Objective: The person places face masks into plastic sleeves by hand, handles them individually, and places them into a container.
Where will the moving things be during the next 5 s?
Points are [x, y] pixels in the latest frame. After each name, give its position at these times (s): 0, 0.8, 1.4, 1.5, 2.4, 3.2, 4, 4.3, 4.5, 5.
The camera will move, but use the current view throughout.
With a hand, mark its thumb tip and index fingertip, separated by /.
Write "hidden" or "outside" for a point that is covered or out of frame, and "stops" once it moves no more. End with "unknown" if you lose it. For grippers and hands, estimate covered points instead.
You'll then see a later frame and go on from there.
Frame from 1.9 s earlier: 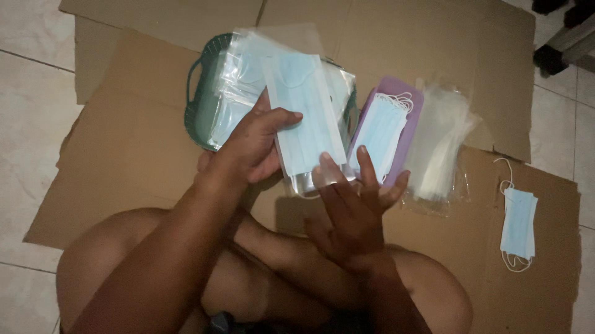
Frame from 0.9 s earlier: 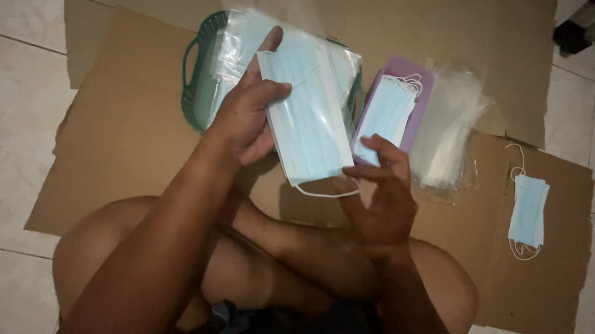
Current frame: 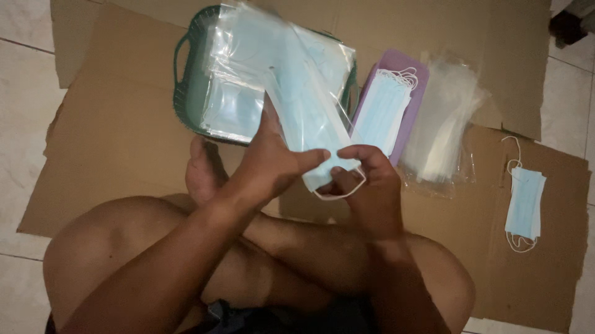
light blue face mask: [311, 121] [301, 110] [309, 115] [310, 116] [323, 108] [318, 102] [342, 123] [299, 125] [306, 123] [287, 106]
clear plastic sleeve: [305, 107] [294, 99] [304, 103] [305, 104] [317, 97] [317, 98] [340, 118] [298, 122] [306, 125] [290, 112]
left hand: [326, 151]/[274, 85] [316, 125]/[289, 75] [328, 135]/[307, 99] [330, 136]/[307, 93] [334, 132]/[320, 91] [326, 138]/[310, 87] [335, 157]/[310, 91] [273, 69]/[271, 39] [280, 84]/[281, 43] [264, 84]/[259, 47]
right hand: [334, 170]/[339, 156] [349, 159]/[356, 154] [346, 147]/[357, 147] [348, 144]/[353, 146] [344, 152]/[337, 138] [332, 164]/[343, 126] [343, 142]/[335, 141] [325, 156]/[323, 151] [329, 150]/[328, 160] [328, 172]/[331, 158]

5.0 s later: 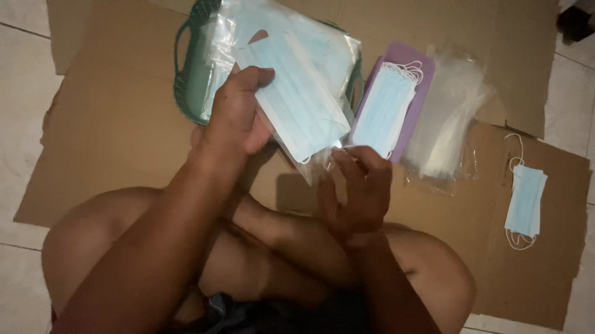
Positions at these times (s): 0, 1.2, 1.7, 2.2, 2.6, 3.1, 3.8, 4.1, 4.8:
light blue face mask: [293, 97] [308, 87] [328, 126] [329, 166] [330, 169] [330, 162] [292, 144] [319, 149] [335, 145]
clear plastic sleeve: [296, 104] [310, 105] [327, 149] [327, 171] [327, 179] [329, 169] [292, 146] [319, 149] [337, 138]
left hand: [269, 75]/[264, 36] [306, 96]/[309, 72] [319, 125]/[302, 104] [325, 116]/[324, 112] [331, 122]/[333, 125] [321, 108]/[320, 114] [286, 85]/[279, 88] [318, 145]/[333, 85] [337, 123]/[338, 110]
right hand: [332, 167]/[336, 152] [305, 172]/[313, 141] [387, 143]/[386, 132] [352, 133]/[357, 143] [364, 125]/[356, 137] [354, 119]/[342, 132] [343, 157]/[339, 164] [353, 154]/[339, 146] [371, 131]/[367, 129]

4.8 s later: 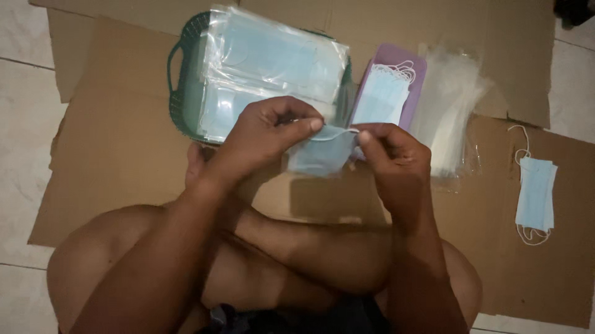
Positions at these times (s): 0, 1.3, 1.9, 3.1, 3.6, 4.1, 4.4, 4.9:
light blue face mask: [322, 150] [321, 164] [302, 174] [320, 183] [314, 166] [338, 131] [327, 140] [326, 168]
clear plastic sleeve: [324, 144] [320, 155] [302, 174] [318, 186] [312, 171] [336, 134] [327, 144] [324, 173]
left hand: [320, 129]/[321, 115] [315, 123]/[311, 115] [285, 149]/[290, 157] [338, 127]/[339, 122] [313, 109]/[315, 102] [364, 161]/[341, 96] [306, 132]/[315, 78] [322, 118]/[305, 137]
right hand: [357, 134]/[353, 133] [348, 130]/[343, 147] [317, 163]/[321, 166] [350, 145]/[352, 144] [363, 139]/[355, 125] [383, 125]/[374, 114] [361, 124]/[361, 106] [354, 131]/[359, 132]

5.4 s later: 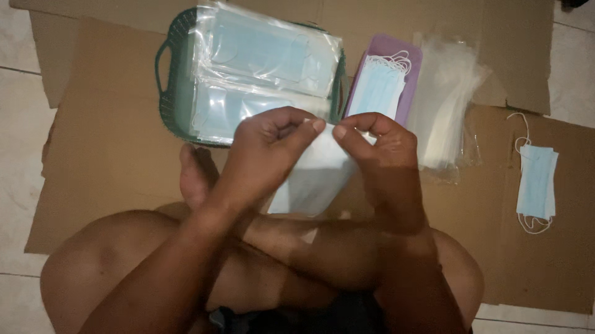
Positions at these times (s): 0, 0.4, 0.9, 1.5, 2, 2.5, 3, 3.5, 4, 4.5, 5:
light blue face mask: [314, 171] [314, 168] [311, 154] [287, 138] [312, 155] [301, 151] [308, 159] [319, 150] [304, 158] [306, 136] [310, 117]
clear plastic sleeve: [312, 176] [312, 174] [311, 159] [285, 138] [312, 155] [303, 148] [309, 154] [319, 141] [302, 158] [300, 138] [305, 119]
left hand: [321, 122]/[322, 129] [315, 118]/[318, 124] [317, 116]/[294, 62] [269, 79]/[263, 89] [318, 152]/[320, 83] [308, 121]/[304, 108] [307, 118]/[313, 118] [310, 108]/[273, 76] [280, 142]/[276, 143] [263, 132]/[256, 130] [270, 120]/[262, 122]
right hand: [339, 128]/[339, 129] [350, 127]/[347, 127] [336, 127]/[336, 145] [347, 157]/[339, 155] [338, 152]/[335, 153] [343, 129]/[337, 117] [339, 129]/[337, 120] [346, 118]/[344, 126] [335, 152]/[332, 151] [397, 158]/[391, 142] [165, 197]/[188, 191]

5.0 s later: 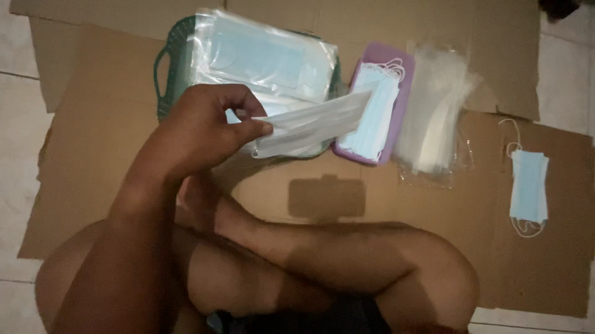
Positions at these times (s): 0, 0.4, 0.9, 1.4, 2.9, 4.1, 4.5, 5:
light blue face mask: [309, 126] [310, 127] [294, 164] [323, 144] [326, 128] [312, 156] [295, 171] [306, 104]
clear plastic sleeve: [303, 129] [305, 130] [294, 164] [317, 146] [324, 130] [312, 164] [298, 177] [310, 120]
left hand: [270, 130]/[261, 131] [269, 127]/[262, 128] [288, 162]/[284, 170] [275, 141]/[265, 141] [322, 160]/[324, 100] [300, 107]/[296, 104] [298, 108]/[290, 111] [268, 86]/[254, 67]
right hand: [164, 204]/[188, 199] [218, 211]/[230, 193] [298, 169]/[313, 168] [383, 132]/[379, 120] [341, 137]/[335, 124] [336, 132]/[340, 154] [318, 154]/[347, 174] [352, 143]/[356, 155]

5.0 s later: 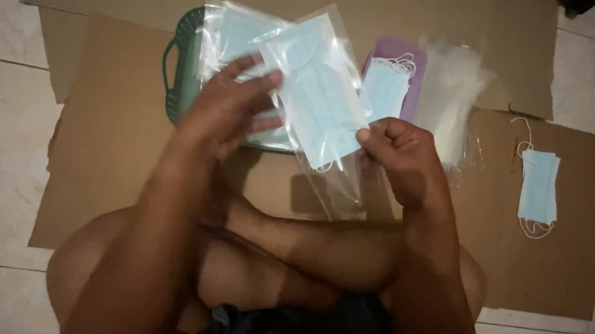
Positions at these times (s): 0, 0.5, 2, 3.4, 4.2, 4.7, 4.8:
light blue face mask: [314, 93] [311, 88] [319, 61] [257, 110] [249, 111] stops
clear plastic sleeve: [318, 109] [314, 106] [328, 81] [274, 113] [263, 112] stops
light blue face mask: [385, 95] [385, 95] [385, 95] [385, 95] [382, 99] [332, 113] [297, 120]
left hand: [277, 73]/[262, 53] [289, 82]/[285, 71] [302, 105]/[299, 102] [220, 107]/[202, 78] [281, 141]/[278, 124] [333, 109]/[312, 88] [311, 96]/[300, 77]
right hand: [360, 133]/[364, 146] [336, 141]/[343, 143] [355, 118]/[356, 114] [360, 137]/[376, 115] [375, 131]/[374, 124] [352, 146]/[349, 140] [321, 161]/[318, 159]

